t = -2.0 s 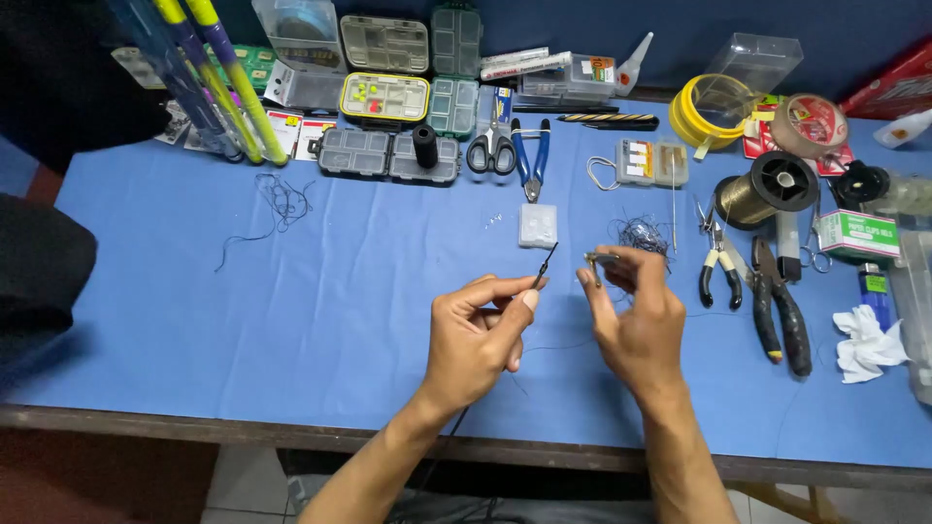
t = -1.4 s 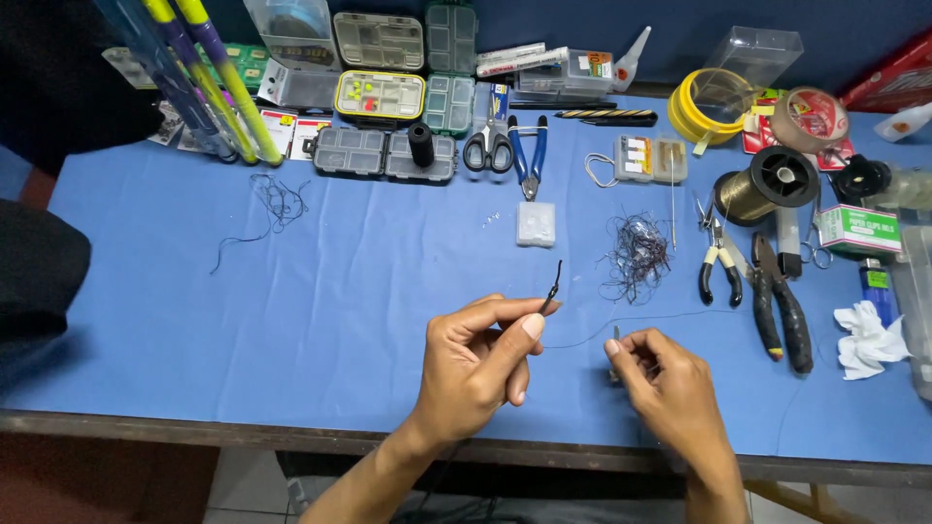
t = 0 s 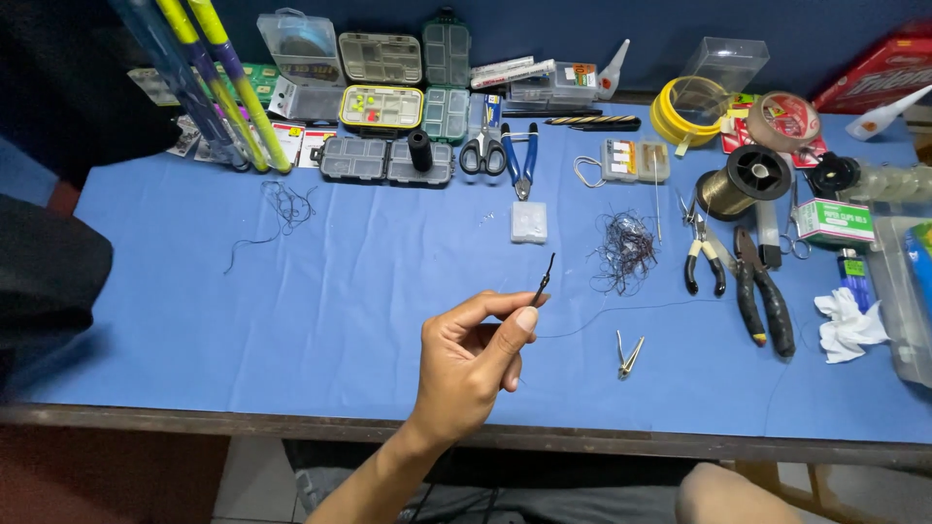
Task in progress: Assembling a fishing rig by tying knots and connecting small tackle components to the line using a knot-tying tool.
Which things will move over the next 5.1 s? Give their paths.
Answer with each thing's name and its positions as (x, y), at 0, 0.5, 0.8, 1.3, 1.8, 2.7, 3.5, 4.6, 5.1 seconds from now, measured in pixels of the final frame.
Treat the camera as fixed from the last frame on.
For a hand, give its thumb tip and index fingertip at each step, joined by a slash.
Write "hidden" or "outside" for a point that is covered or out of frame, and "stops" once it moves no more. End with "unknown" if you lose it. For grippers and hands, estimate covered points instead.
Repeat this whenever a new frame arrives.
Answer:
thin black telescopic fishing rod: (536, 297) (534, 307) (531, 302) (535, 309) (471, 408) (472, 341) (488, 333) (475, 365) (458, 377)
left hand: (527, 316)/(542, 302) (534, 327)/(533, 312) (529, 322)/(530, 319) (531, 316)/(519, 284) (430, 394)/(437, 377) outside (405, 504)/(421, 495) (470, 394)/(475, 380) (457, 395)/(464, 396)

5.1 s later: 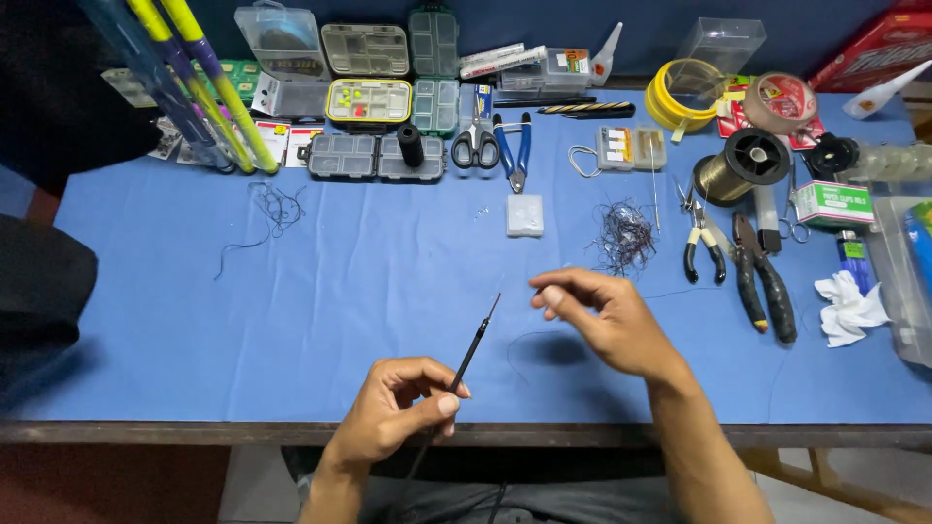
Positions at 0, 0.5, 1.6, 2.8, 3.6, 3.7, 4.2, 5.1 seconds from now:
thin black telescopic fishing rod: (457, 380) (443, 374) (429, 365) stops
shiny chrome nail clipper: (684, 199) (684, 199) hidden (548, 169) (535, 176) (532, 176) (458, 172) (451, 168)
small square translucent plastic box: (524, 215) (524, 215) (524, 215) (524, 215) (521, 213) (517, 212) (447, 205) (437, 193)
left hand: (456, 400)/(464, 399) (444, 392)/(449, 385) (435, 353)/(442, 357) (436, 354)/(447, 344) stops
right hand: (551, 295)/(533, 285) (708, 195)/(703, 187) (678, 191)/(693, 187) (532, 232)/(549, 167) (535, 234)/(534, 171) (530, 234)/(530, 171) (462, 223)/(457, 161) (452, 215)/(450, 156)

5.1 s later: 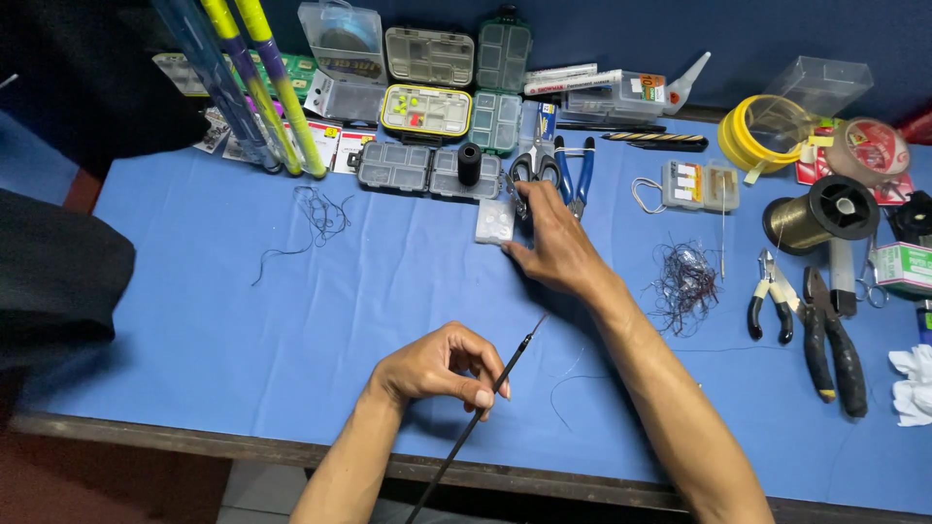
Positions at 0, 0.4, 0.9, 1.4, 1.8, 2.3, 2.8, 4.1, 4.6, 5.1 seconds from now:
thin black telescopic fishing rod: (476, 416) (476, 416) (476, 416) (465, 402) (472, 387) (467, 391) (465, 392) (473, 392) (481, 395) (481, 397)
shiny chrome nail clipper: (520, 202) (520, 203) (545, 193) (575, 220) (565, 229) (547, 247) (551, 242) (548, 235) (528, 232) (527, 232)
left hand: (495, 407)/(505, 396) (496, 407)/(506, 394) (493, 407)/(504, 396) (482, 390)/(491, 380) (494, 364)/(502, 355) (498, 355)/(506, 347) (498, 353)/(508, 344) (503, 358)/(513, 349) (514, 364)/(523, 356) (513, 362)/(522, 354)
right hand: (511, 247)/(515, 185) (511, 247)/(514, 186) (522, 226)/(541, 187) (572, 217)/(576, 219) (556, 240)/(573, 216) (541, 259)/(558, 239) (546, 252)/(563, 236) (542, 244)/(558, 232) (522, 237)/(537, 229) (520, 239)/(534, 229)

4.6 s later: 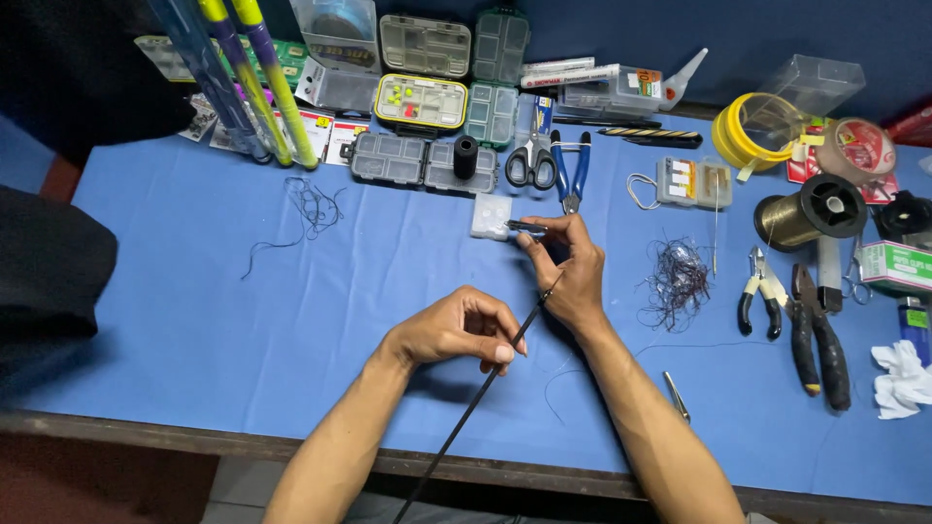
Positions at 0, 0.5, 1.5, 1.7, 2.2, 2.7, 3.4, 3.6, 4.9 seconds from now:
thin black telescopic fishing rod: (479, 392) (478, 393) (475, 391) (486, 391) (589, 287) (626, 257) (622, 237) stops
shiny chrome nail clipper: (526, 227) (525, 227) (588, 234) (636, 256) (701, 320) (716, 280) (687, 260) (680, 260) (677, 268)
left hand: (512, 360)/(521, 352) (511, 358)/(520, 350) (511, 348)/(523, 335) (531, 345)/(537, 334) (591, 303)/(597, 288) (629, 272)/(630, 278) (623, 247)/(626, 254) (621, 248)/(626, 254) (625, 256)/(629, 260)
right hand: (519, 232)/(535, 224) (518, 234)/(532, 224) (586, 244)/(605, 235) (630, 269)/(662, 259) (703, 350)/(761, 339) (717, 313)/(783, 303) (680, 284)/(736, 275) (677, 287)/(732, 275) (671, 291)/(726, 280)

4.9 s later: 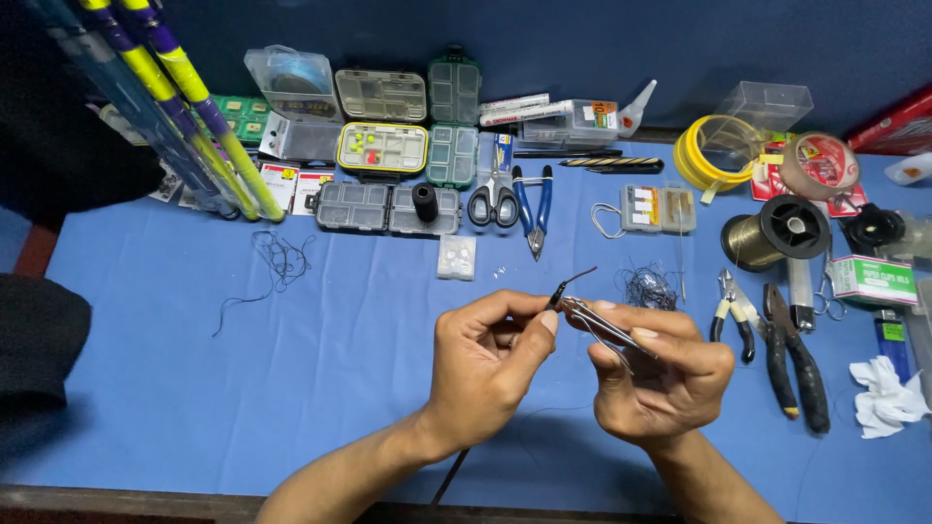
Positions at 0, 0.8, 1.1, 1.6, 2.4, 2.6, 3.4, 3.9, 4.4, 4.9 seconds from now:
thin black telescopic fishing rod: (552, 303) (552, 302) (552, 301) (552, 298) (552, 298) (553, 298) (551, 306) (550, 306) (504, 336) (489, 420)
shiny chrome nail clipper: (604, 327) (603, 327) (601, 327) (600, 327) (598, 327) (598, 327) (631, 322) (696, 296) (573, 289) (558, 306)
left hand: (553, 317)/(561, 318) (552, 318)/(561, 317) (550, 316)/(559, 317) (550, 312)/(559, 319) (549, 311)/(555, 325) (548, 310)/(555, 326) (548, 322)/(559, 320) (543, 323)/(554, 324) (501, 353)/(520, 327) (491, 446)/(507, 408)
right hand: (600, 351)/(649, 339) (596, 351)/(646, 339) (594, 351)/(645, 339) (591, 352)/(643, 343) (591, 353)/(642, 344) (590, 353)/(641, 344) (626, 355)/(692, 337) (712, 304)/(727, 290) (568, 294)/(572, 286) (585, 355)/(590, 346)

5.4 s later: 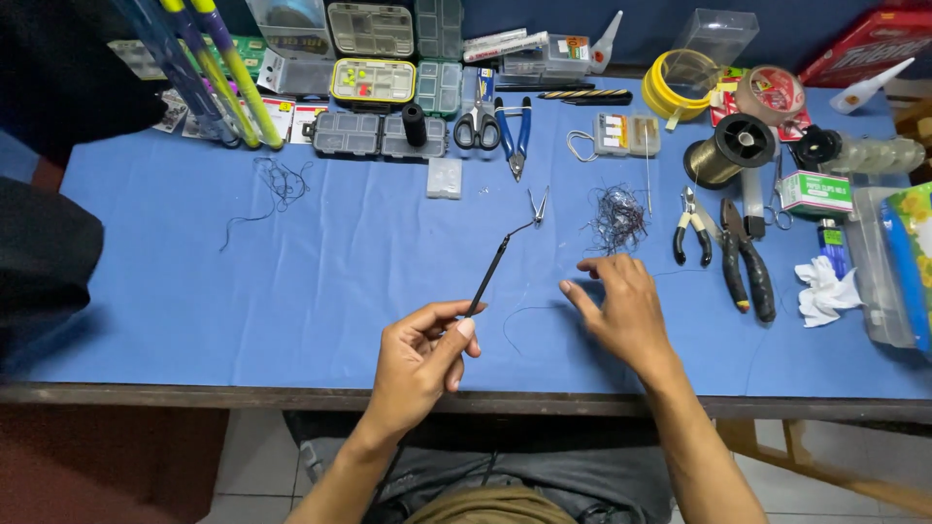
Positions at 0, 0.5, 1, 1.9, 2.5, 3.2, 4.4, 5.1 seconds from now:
small pliers with cream and black handles: (690, 221) (690, 221) (690, 221) (690, 220) (694, 192) (851, 157) (767, 207) (766, 204)
right hand: (566, 288)/(578, 271) (550, 299)/(551, 299) (536, 299)/(535, 298) (672, 244)/(688, 247) (704, 227)/(705, 221) (839, 201)/(840, 189) (766, 223)/(770, 229) (579, 336)/(585, 326)

